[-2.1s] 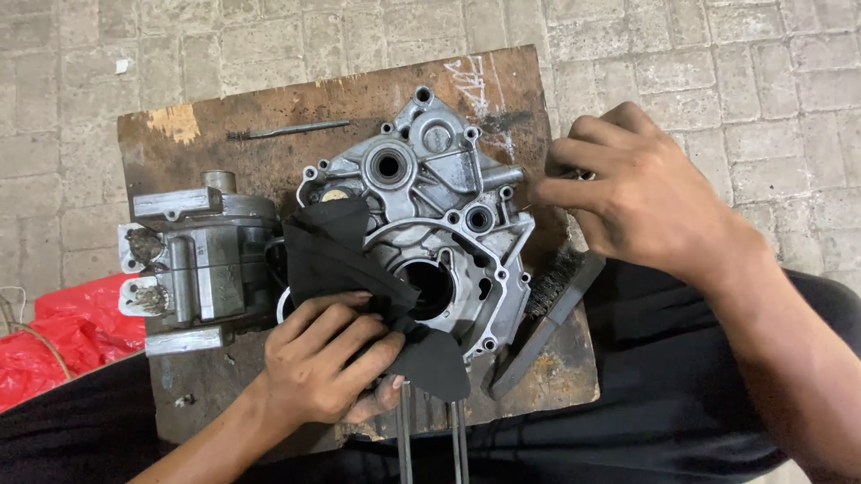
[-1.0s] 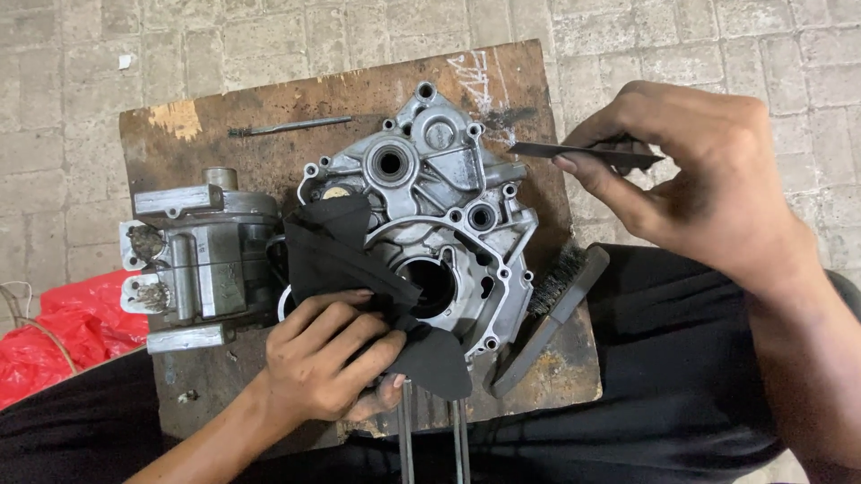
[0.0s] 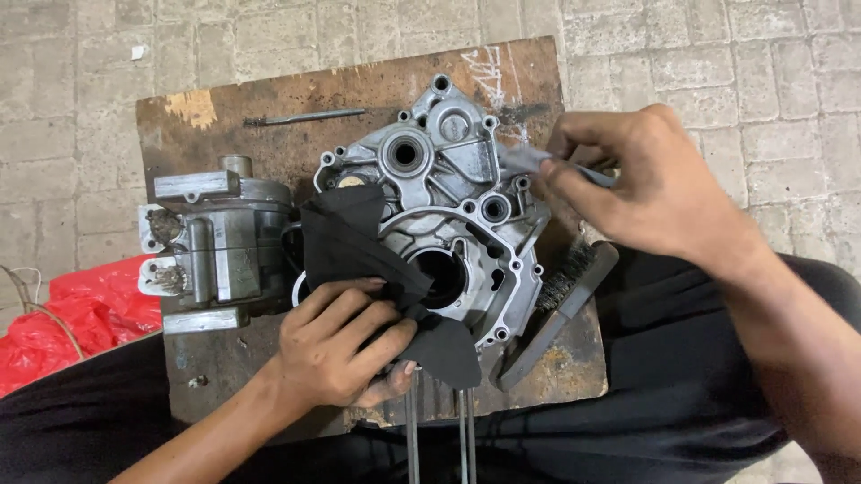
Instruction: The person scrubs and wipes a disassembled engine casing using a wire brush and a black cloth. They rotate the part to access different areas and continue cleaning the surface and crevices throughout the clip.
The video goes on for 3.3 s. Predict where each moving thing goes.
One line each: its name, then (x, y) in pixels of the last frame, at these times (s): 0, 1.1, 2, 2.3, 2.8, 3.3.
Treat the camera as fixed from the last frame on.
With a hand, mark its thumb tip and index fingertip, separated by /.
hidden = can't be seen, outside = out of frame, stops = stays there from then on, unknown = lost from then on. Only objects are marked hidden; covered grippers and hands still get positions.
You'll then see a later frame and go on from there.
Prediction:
flat dark metal scraper blade: (558, 167) (557, 183) stops
right hand: (540, 174)/(550, 193) (546, 190)/(546, 199) stops

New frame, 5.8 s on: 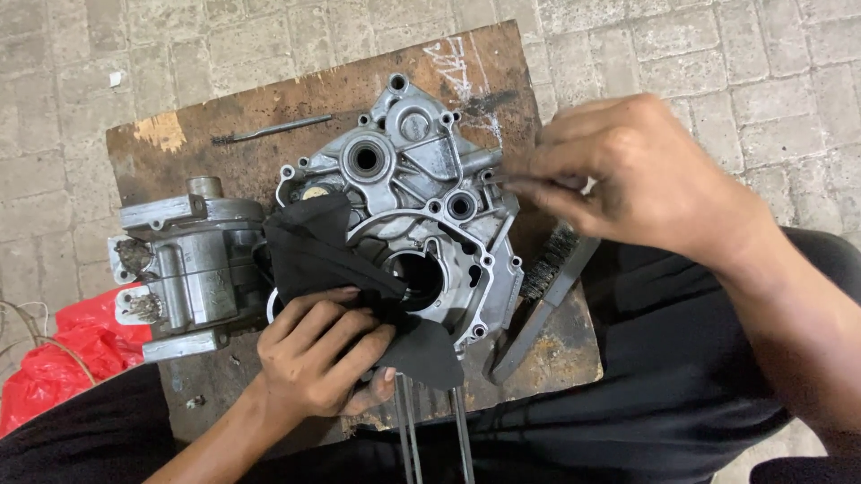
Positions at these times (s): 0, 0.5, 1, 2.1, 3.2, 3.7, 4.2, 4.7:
silver engine crankcase half with long studs: (400, 231) (399, 234) (401, 233) (398, 234) (389, 214) (413, 236) (417, 227) (418, 219)
black cloth: (339, 273) (337, 275) (337, 262) (325, 250) (465, 204) (366, 171) (357, 218) (348, 188)
flat dark metal scraper blade: (545, 180) (543, 181) (540, 177) (530, 219) (573, 137) (640, 106) (627, 101) (608, 117)
left hand: (393, 355)/(387, 328) (391, 356)/(386, 329) (376, 332)/(358, 325) (369, 323)/(350, 314) (488, 262)/(488, 236) (333, 178)/(324, 173) (324, 234)/(319, 230) (312, 199)/(301, 197)
right hand: (526, 185)/(514, 178) (523, 184)/(508, 177) (540, 191)/(527, 185) (518, 231)/(509, 230) (571, 134)/(563, 120) (630, 93)/(628, 87) (623, 100)/(617, 95) (606, 118)/(601, 111)

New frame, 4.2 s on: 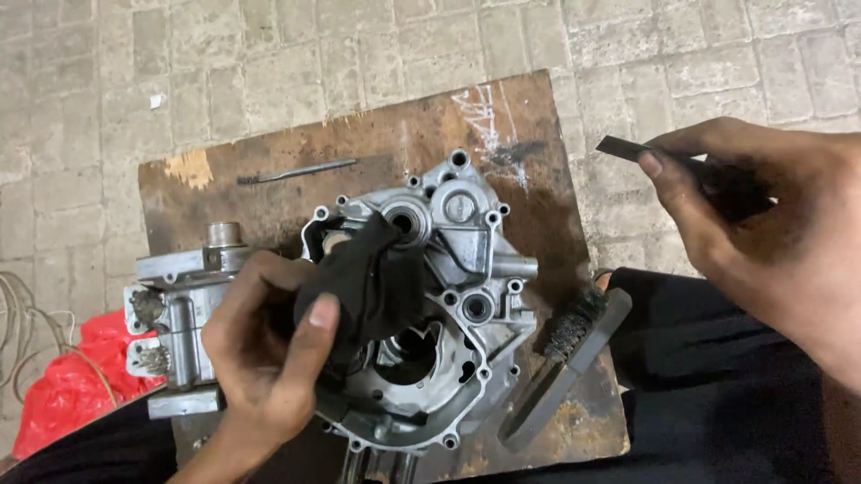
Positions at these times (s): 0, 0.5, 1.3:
black cloth: (363, 285) (355, 253) (344, 242)
flat dark metal scraper blade: (670, 163) (647, 179) (545, 297)
left hand: (327, 304)/(323, 297) (316, 267)/(305, 262) (327, 264)/(303, 251)
right hand: (664, 161)/(658, 155) (645, 179)/(639, 172) (578, 295)/(538, 289)

